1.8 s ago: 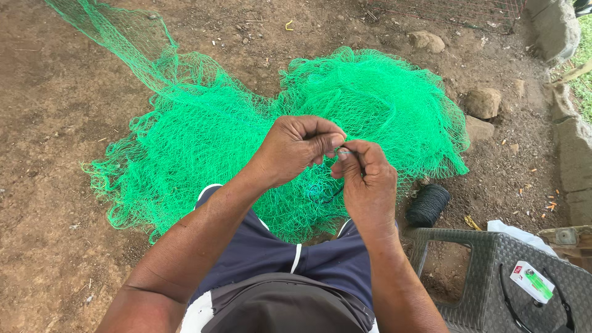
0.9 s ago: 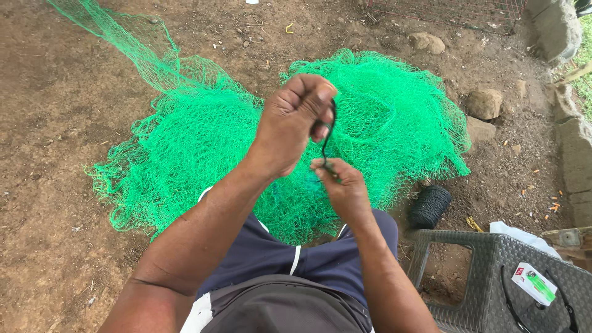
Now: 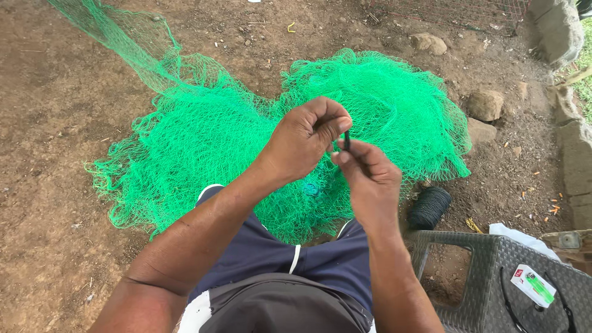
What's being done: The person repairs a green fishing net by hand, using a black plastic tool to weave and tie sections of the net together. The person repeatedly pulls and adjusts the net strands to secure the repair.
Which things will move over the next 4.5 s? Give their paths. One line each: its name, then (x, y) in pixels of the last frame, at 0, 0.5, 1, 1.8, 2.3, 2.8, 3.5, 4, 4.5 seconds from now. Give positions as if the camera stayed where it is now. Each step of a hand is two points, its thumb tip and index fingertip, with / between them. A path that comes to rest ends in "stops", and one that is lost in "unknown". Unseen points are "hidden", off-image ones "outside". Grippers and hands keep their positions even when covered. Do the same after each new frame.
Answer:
black cord with stiff tip: (347, 143) (448, 152) (452, 142) (413, 134) (393, 120) (367, 115) (365, 130) (355, 143) (354, 142)
green fishing net: (278, 145) (278, 147) (273, 149) (267, 149) (246, 150) (251, 146) (268, 144) (273, 145) (274, 144)
left hand: (347, 123)/(344, 124) (313, 130)/(311, 121) (377, 190)/(380, 186) (300, 135)/(304, 125) (308, 157)/(314, 153) (286, 109)/(300, 109) (304, 109)/(311, 115) (325, 120)/(328, 125) (324, 139)/(324, 142)
right hand: (343, 154)/(342, 141) (451, 151)/(451, 142) (450, 136)/(447, 131) (412, 127)/(408, 120) (390, 113)/(387, 106) (364, 115)/(368, 102) (363, 129)/(361, 123) (344, 146)/(344, 136) (354, 144)/(351, 138)

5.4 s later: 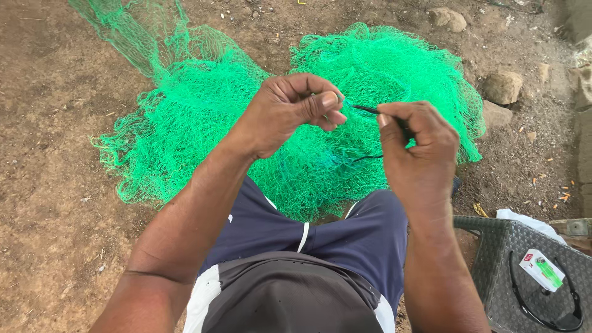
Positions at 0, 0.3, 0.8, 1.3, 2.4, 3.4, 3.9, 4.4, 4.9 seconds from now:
black cord with stiff tip: (384, 115) (384, 111) (384, 113) (370, 110) (364, 134) (363, 140) (370, 138) (374, 142) (376, 151)
green fishing net: (287, 122) (286, 122) (287, 119) (289, 120) (289, 122) (298, 114) (294, 116) (294, 105) (298, 113)
left hand: (327, 95)/(336, 101) (334, 86)/(334, 89) (330, 78)/(325, 85) (350, 97)/(352, 99) (355, 102)/(358, 101) (357, 117)/(358, 113) (366, 122)/(369, 117) (372, 128)/(377, 123) (367, 136)/(371, 132)
right hand: (383, 116)/(383, 110) (388, 113)/(390, 109) (387, 113)/(387, 108) (370, 111)/(372, 105) (378, 126)/(388, 103) (401, 298)/(371, 268) (429, 230)/(414, 194) (405, 202)/(409, 168) (438, 176)/(469, 138)

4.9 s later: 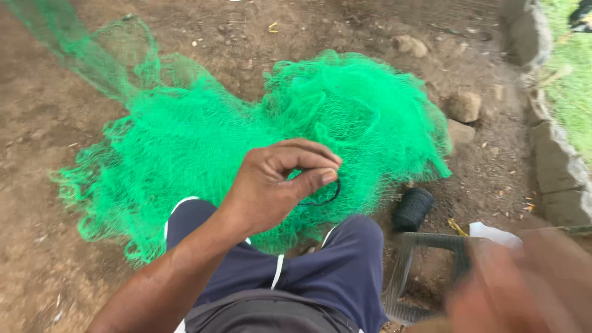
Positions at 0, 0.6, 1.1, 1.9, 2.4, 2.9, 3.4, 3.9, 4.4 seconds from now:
black cord with stiff tip: (338, 189) (350, 151) (353, 160) (369, 154) (342, 161) (331, 147) (325, 152) (335, 157) (338, 158)
left hand: (328, 174)/(332, 169) (325, 168)/(326, 160) (319, 160)/(317, 158) (300, 147)/(304, 136) (318, 153)/(318, 145) (314, 151)/(321, 133) (300, 120)/(301, 121) (330, 148)/(330, 145) (332, 160)/(334, 150)
right hand: (399, 213)/(423, 178) (349, 160)/(347, 139) (361, 167)/(344, 150) (370, 154)/(364, 143) (329, 161)/(340, 130) (334, 152)/(348, 126) (348, 170)/(351, 151) (332, 162)/(328, 150) (342, 166)/(339, 160)

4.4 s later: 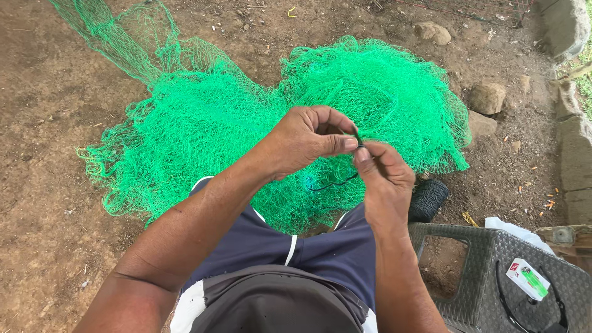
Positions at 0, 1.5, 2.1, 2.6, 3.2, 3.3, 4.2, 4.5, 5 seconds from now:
black cord with stiff tip: (359, 142) (389, 142) (394, 137) (359, 156) (360, 137) (358, 137) (345, 144) (353, 146) (348, 148)
left hand: (353, 142)/(355, 133) (341, 129)/(337, 135) (338, 135)/(337, 138) (336, 128)/(331, 135) (338, 126)/(341, 133) (338, 127)/(342, 127) (340, 119)/(343, 124) (345, 129)/(347, 126) (340, 118)/(338, 127)
right hand: (362, 150)/(359, 144) (394, 146)/(391, 139) (395, 143)/(392, 134) (358, 159)/(358, 149) (363, 141)/(364, 136) (362, 142)/(363, 137) (358, 162)/(365, 137) (350, 153)/(349, 135) (360, 154)/(347, 149)

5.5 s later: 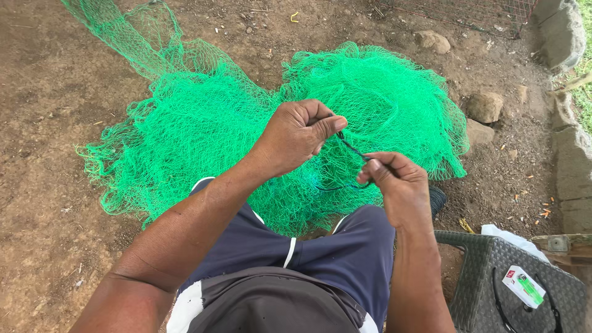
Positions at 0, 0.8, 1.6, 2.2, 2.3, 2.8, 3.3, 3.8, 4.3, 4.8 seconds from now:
black cord with stiff tip: (356, 152) (405, 150) (375, 169) (362, 150) (376, 146) (412, 141) (383, 144) (368, 153) (357, 152) (371, 147)
left hand: (346, 121)/(339, 131) (336, 149)/(346, 125) (352, 141)/(352, 144) (353, 167)/(357, 161) (348, 163)/(354, 151) (337, 145)/(338, 137) (347, 136)/(347, 137) (354, 148)/(364, 137) (345, 120)/(350, 122) (351, 130)/(356, 128)
right hand: (373, 162)/(369, 156) (403, 156)/(402, 142) (377, 171)/(378, 159) (368, 150)/(366, 137) (379, 146)/(379, 140) (409, 144)/(403, 136) (384, 145)/(377, 141) (375, 157)/(363, 158) (379, 170)/(375, 145) (368, 152)/(361, 144)

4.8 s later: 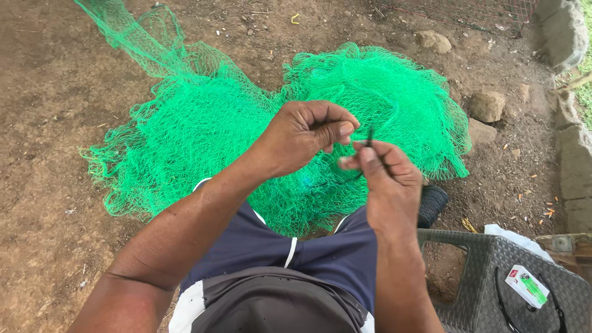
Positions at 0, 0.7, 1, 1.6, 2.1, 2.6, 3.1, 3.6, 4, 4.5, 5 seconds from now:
black cord with stiff tip: (368, 145) (406, 141) (398, 142) (355, 152) (351, 142) (350, 142) (393, 138) (370, 147) (360, 152) (346, 137) (354, 144)
left hand: (347, 129)/(353, 127) (339, 142)/(340, 139) (345, 132)/(343, 127) (342, 128)/(354, 127) (341, 115)/(347, 117) (350, 121)/(355, 128) (334, 142)/(337, 138) (343, 138)/(341, 135) (351, 147)/(355, 143) (330, 100)/(336, 108) (353, 129)/(355, 132)
right hand: (365, 151)/(358, 143) (405, 149)/(395, 145) (395, 148)/(389, 144) (359, 160)/(354, 156) (361, 158)/(355, 150) (352, 154)/(355, 138) (394, 148)/(390, 143) (374, 152)/(373, 149) (364, 157)/(362, 154) (370, 162)/(367, 152) (352, 152)/(352, 141)

